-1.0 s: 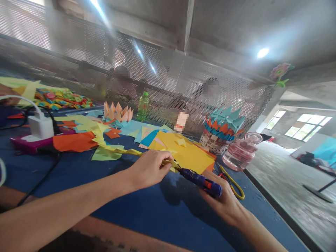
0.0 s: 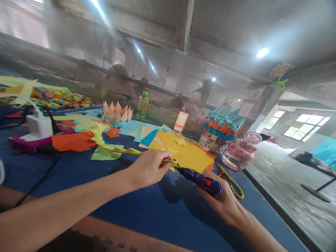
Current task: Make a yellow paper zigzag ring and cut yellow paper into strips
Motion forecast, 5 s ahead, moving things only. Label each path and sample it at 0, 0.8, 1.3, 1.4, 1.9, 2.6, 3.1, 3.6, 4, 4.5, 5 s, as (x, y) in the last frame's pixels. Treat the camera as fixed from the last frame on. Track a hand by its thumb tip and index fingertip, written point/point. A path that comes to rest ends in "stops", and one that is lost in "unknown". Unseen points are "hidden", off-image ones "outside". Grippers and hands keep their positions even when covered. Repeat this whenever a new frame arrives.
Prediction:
blue hot glue gun: (202, 181) (204, 180) (205, 180) (206, 180) (198, 185) (198, 185) (197, 186) (202, 182) (198, 184) (197, 194) (199, 205)
yellow paper zigzag chain: (123, 150) (122, 150) (121, 150) (121, 150) (124, 148) (123, 147) (123, 147) (120, 145) stops
left hand: (169, 164)/(171, 164) (169, 161)/(170, 161) (168, 159)/(169, 161) (167, 160)/(169, 161) (170, 166)/(172, 168) (169, 162)/(171, 163) (170, 165)/(172, 166) (168, 158)/(169, 159) (167, 157)/(167, 159) (167, 151)/(166, 155) (168, 159)/(167, 162)

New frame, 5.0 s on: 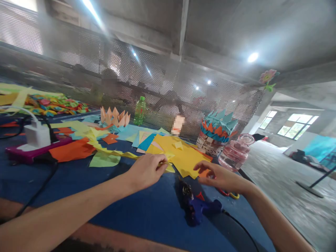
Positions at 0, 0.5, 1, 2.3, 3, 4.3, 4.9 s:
small folded yellow paper piece: hidden (171, 149) (178, 156) (183, 160) (177, 163) (178, 163) (176, 166)
left hand: (166, 164)/(165, 167) (167, 166)/(165, 171) (172, 158)/(167, 163) (170, 167)/(168, 159) (167, 162)/(167, 161) (168, 162)/(166, 163) (169, 162)/(169, 165)
right hand: (199, 179)/(195, 171) (171, 156)/(170, 151) (182, 161)/(179, 162) (184, 158)/(181, 160) (184, 163)/(182, 161) (182, 167)/(179, 161) (180, 168)/(178, 167)

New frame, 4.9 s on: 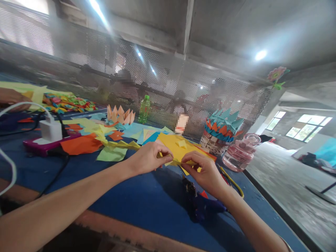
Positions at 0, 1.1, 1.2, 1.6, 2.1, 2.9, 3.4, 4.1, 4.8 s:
small folded yellow paper piece: (180, 163) (184, 162) (185, 162) (191, 153) (188, 150) (180, 157) (178, 160) (177, 161) (176, 162)
left hand: (173, 158)/(173, 162) (172, 157)/(172, 162) (171, 156)/(171, 162) (171, 156)/(167, 163) (172, 156)/(167, 162) (170, 151)/(165, 161) (170, 151)/(164, 162) (170, 151)/(165, 162) (170, 153)/(162, 163)
right hand: (183, 164)/(182, 164) (182, 168)/(181, 161) (183, 166)/(182, 162) (189, 157)/(189, 157) (189, 156)/(190, 156) (186, 160)/(184, 163) (183, 162)/(182, 166) (183, 164)/(181, 168) (182, 167)/(180, 170)

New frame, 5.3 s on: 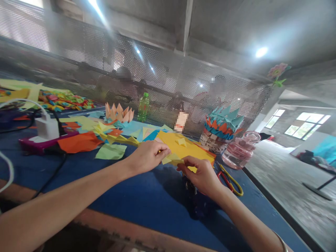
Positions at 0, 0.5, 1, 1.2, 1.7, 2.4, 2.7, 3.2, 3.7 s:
small folded yellow paper piece: (175, 161) (176, 159) (176, 161) (176, 161) (178, 161) (182, 165) (181, 165) (182, 166) (175, 157)
left hand: (170, 151)/(161, 161) (170, 152)/(163, 160) (169, 151)/(165, 160) (170, 152)/(166, 160) (171, 162)/(169, 161) (172, 162)/(171, 164) (173, 162)/(173, 164) (172, 164)/(173, 167) (165, 154)/(164, 158)
right hand: (181, 165)/(178, 169) (182, 165)/(178, 151) (183, 165)/(177, 164) (182, 166)/(178, 166) (183, 165)/(181, 169) (177, 169)/(176, 170) (176, 168)/(177, 174) (177, 169)/(178, 173) (194, 140)/(191, 142)

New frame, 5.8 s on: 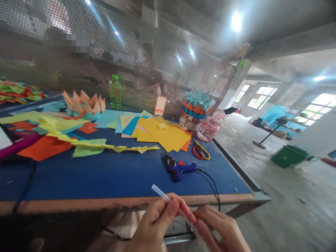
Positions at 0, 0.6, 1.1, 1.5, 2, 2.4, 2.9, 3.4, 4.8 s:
blue hot glue gun: (179, 169) (177, 170) (180, 160) (172, 164) (184, 180) (184, 195) (188, 190) stops
translucent glue stick: (177, 209) (162, 193) (162, 196) (156, 199) (163, 225) (167, 229) (175, 232) (175, 225) hidden
left hand: (179, 197)/(187, 216) (166, 196)/(167, 204) (165, 196)/(169, 209) (158, 203)/(163, 214) (167, 230)/(173, 245) (170, 231)/(172, 250) (179, 235)/outside (180, 230)/(184, 245) (181, 213)/(183, 233)
right hand: (196, 221)/(189, 224) (188, 174)/(178, 163) (182, 168)/(183, 154) (176, 172)/(180, 157) (183, 186)/(190, 166) (184, 200)/(195, 178) (191, 193)/(193, 184) (190, 197)/(192, 182) (191, 194)/(194, 181)

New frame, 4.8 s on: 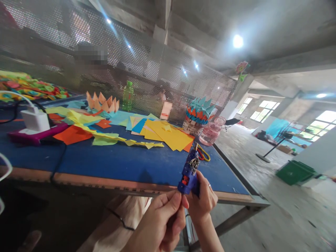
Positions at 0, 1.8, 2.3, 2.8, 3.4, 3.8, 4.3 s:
blue hot glue gun: (190, 174) (203, 167) (205, 165) (204, 152) (203, 162) (202, 162) (193, 155)
translucent glue stick: hidden (210, 213) (218, 212) (217, 199) (219, 206) (217, 202) (206, 190)
right hand: (192, 183)/(195, 172) (211, 175)/(206, 158) (210, 170)/(208, 157) (212, 158)/(208, 147) (211, 166)/(205, 156) (210, 167)/(204, 156) (194, 160)/(193, 150)

